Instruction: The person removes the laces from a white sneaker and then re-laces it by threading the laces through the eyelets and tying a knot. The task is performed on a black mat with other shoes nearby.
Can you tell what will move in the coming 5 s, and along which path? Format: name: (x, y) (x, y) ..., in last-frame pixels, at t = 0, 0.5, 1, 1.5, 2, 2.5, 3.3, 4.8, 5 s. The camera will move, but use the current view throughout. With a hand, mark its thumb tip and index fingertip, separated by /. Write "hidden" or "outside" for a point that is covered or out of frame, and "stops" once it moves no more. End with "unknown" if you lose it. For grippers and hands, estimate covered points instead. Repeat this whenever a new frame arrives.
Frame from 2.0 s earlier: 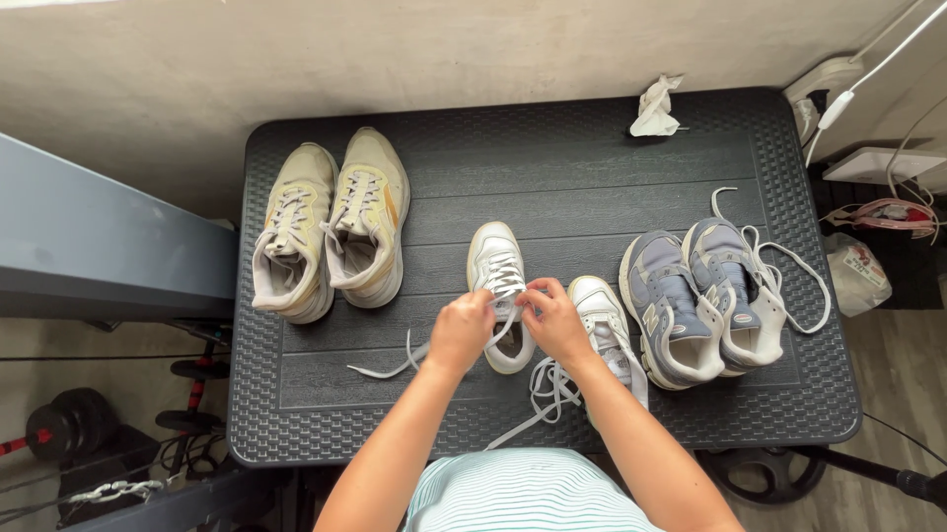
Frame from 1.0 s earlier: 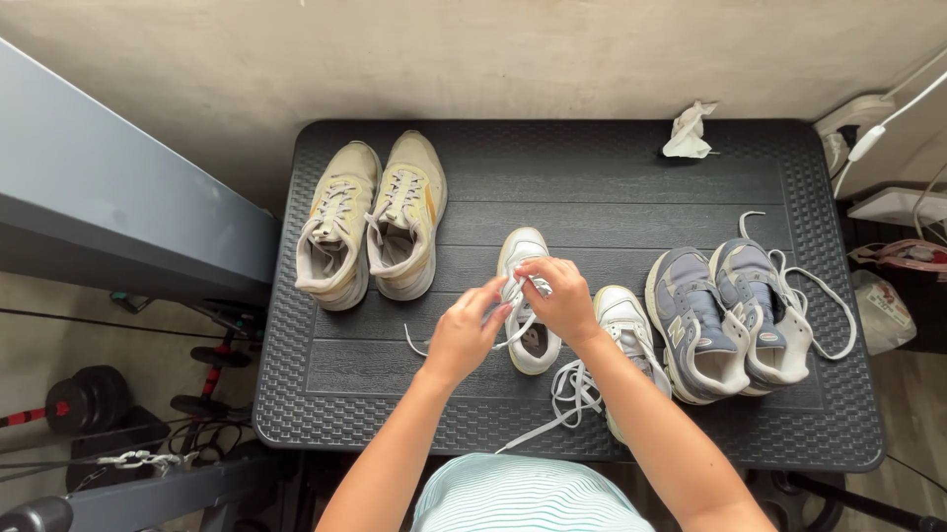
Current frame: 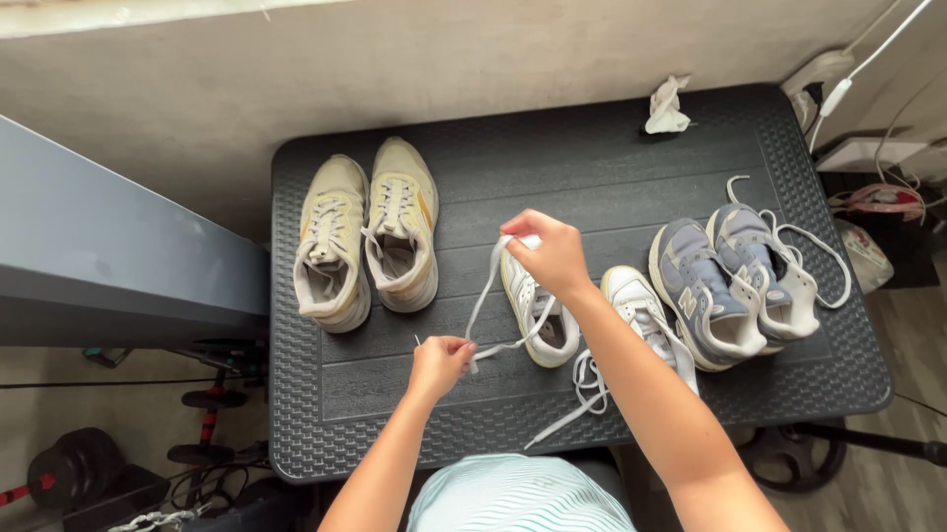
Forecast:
white sneaker: (539, 303) (531, 285) (534, 280) (536, 288) (535, 288) (546, 300) stops
white shoelace: (490, 288) (502, 290) (515, 284) (483, 295) (529, 294) (543, 300) (561, 307) (564, 312) (562, 317)
left hand: (471, 341)/(470, 344) (498, 296)/(497, 294) (525, 286)/(517, 286) (430, 284)/(428, 281) (537, 303)/(514, 276) (513, 304)/(475, 284) (529, 311)/(496, 276) (529, 310)/(530, 284) (532, 309)/(530, 298)
right hand: (509, 245)/(506, 229) (535, 302)/(535, 295) (532, 302)/(531, 293) (540, 303)/(547, 305) (550, 307)/(555, 306) (627, 325)/(629, 329) (716, 346)/(718, 352) (621, 342)/(630, 338) (614, 353)/(620, 348)

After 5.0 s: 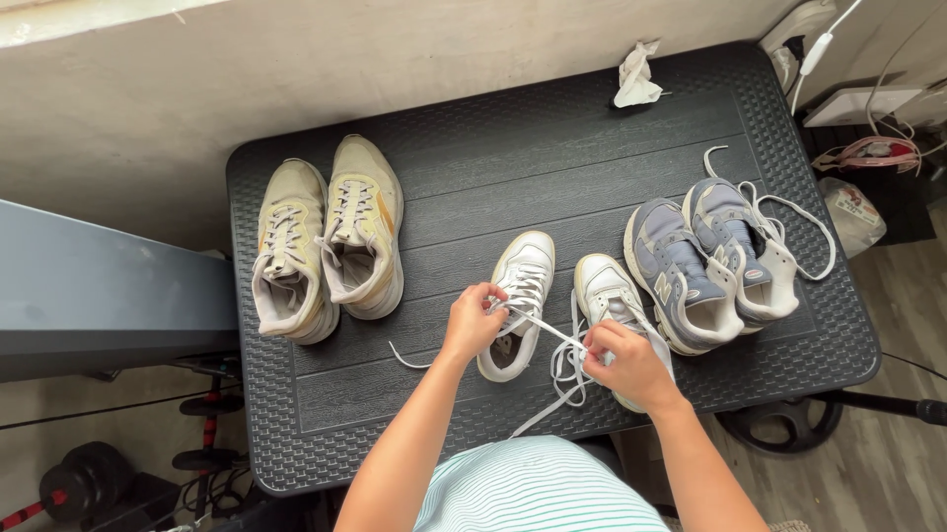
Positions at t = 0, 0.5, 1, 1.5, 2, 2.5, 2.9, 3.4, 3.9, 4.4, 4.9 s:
white shoelace: (536, 319) (544, 311) (542, 310) (498, 312) (431, 315) (421, 288) (454, 281) (503, 300) (504, 298) (499, 301) (498, 309)
left hand: (506, 311)/(504, 299) (513, 332)/(508, 320) (488, 327)/(494, 316) (446, 320)/(444, 314) (376, 318)/(374, 319) (325, 322)/(329, 322) (376, 333)/(367, 327) (452, 326)/(466, 323) (487, 306)/(486, 296) (491, 317)/(487, 312) (502, 327)/(492, 313)
right hand: (589, 355)/(594, 350) (622, 327)/(629, 322) (663, 326)/(667, 321) (533, 330)/(527, 314) (466, 319)/(464, 313) (490, 273)/(484, 268) (513, 257)/(510, 262) (524, 309)/(532, 292) (499, 322)/(511, 318) (500, 336)/(504, 324) (504, 329)/(506, 323)

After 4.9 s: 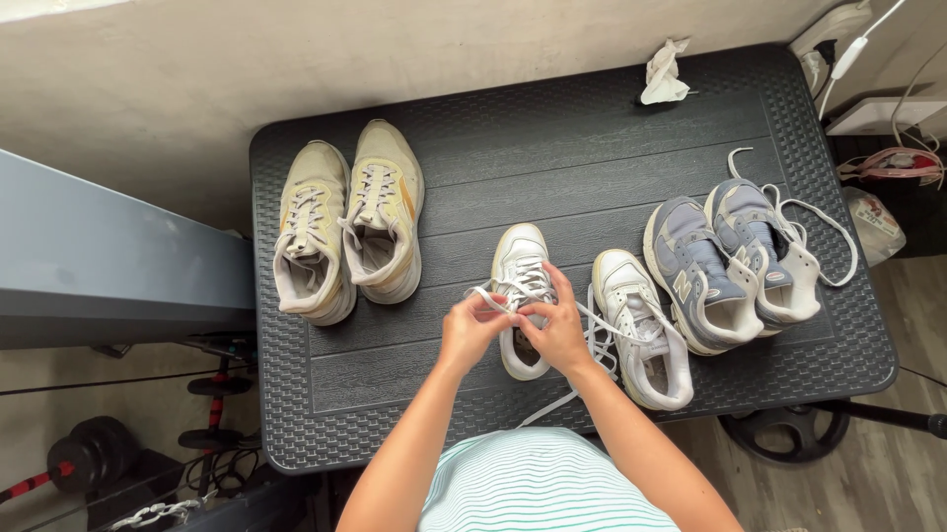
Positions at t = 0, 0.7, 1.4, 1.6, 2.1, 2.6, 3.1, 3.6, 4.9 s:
white sneaker: (522, 299) (535, 301) (525, 303) (524, 302) (526, 308) (526, 308) (526, 308) (526, 310) (510, 313)
white shoelace: (511, 300) (532, 308) (509, 311) (505, 311) (510, 312) (531, 319) (525, 318) stops
left hand: (515, 318)/(505, 304) (467, 302)/(473, 303) (469, 304)/(473, 314) (471, 304)/(475, 321) (468, 315)/(468, 310) (491, 324)/(496, 328) (519, 338)/(498, 324) (513, 339)/(498, 324) (488, 338)/(483, 320)
right hand: (516, 321)/(518, 315) (604, 340)/(607, 343) (534, 332)/(535, 315) (518, 326)/(526, 319) (547, 317)/(555, 326) (610, 329)/(613, 338) (564, 326)/(560, 311) (544, 337)/(546, 333) (545, 323)/(550, 322)

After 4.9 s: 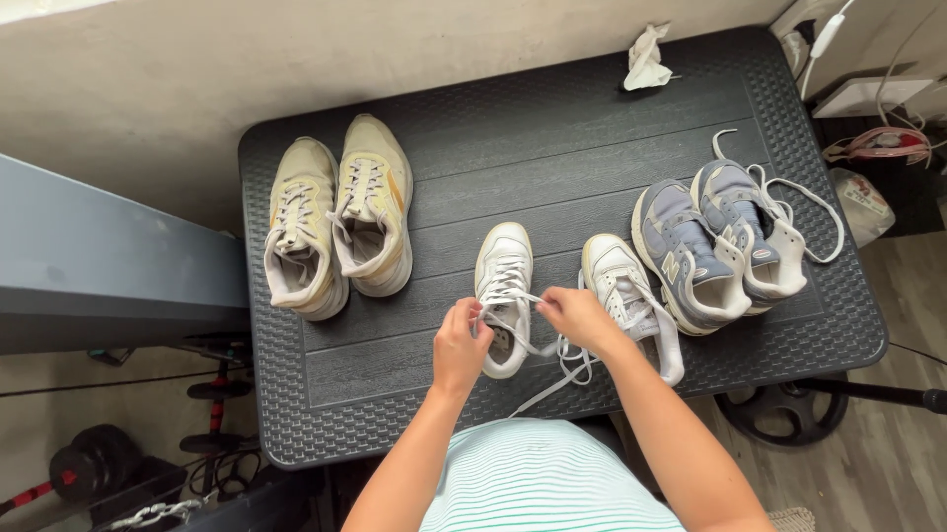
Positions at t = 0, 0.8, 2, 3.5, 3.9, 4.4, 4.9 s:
white shoelace: (513, 300) (549, 317) (536, 314) (520, 309) (513, 312) (510, 314) (470, 321)
left hand: (482, 324)/(477, 307) (476, 325)/(472, 315) (503, 333)/(503, 323) (511, 330)/(508, 326) (501, 332)/(500, 330) (479, 331)/(472, 332) (343, 328)/(344, 338)
right hand: (539, 309)/(545, 308) (708, 344)/(707, 330) (547, 322)/(549, 319) (518, 331)/(523, 319) (500, 342)/(520, 321) (505, 338)/(530, 330) (506, 336)/(525, 334)

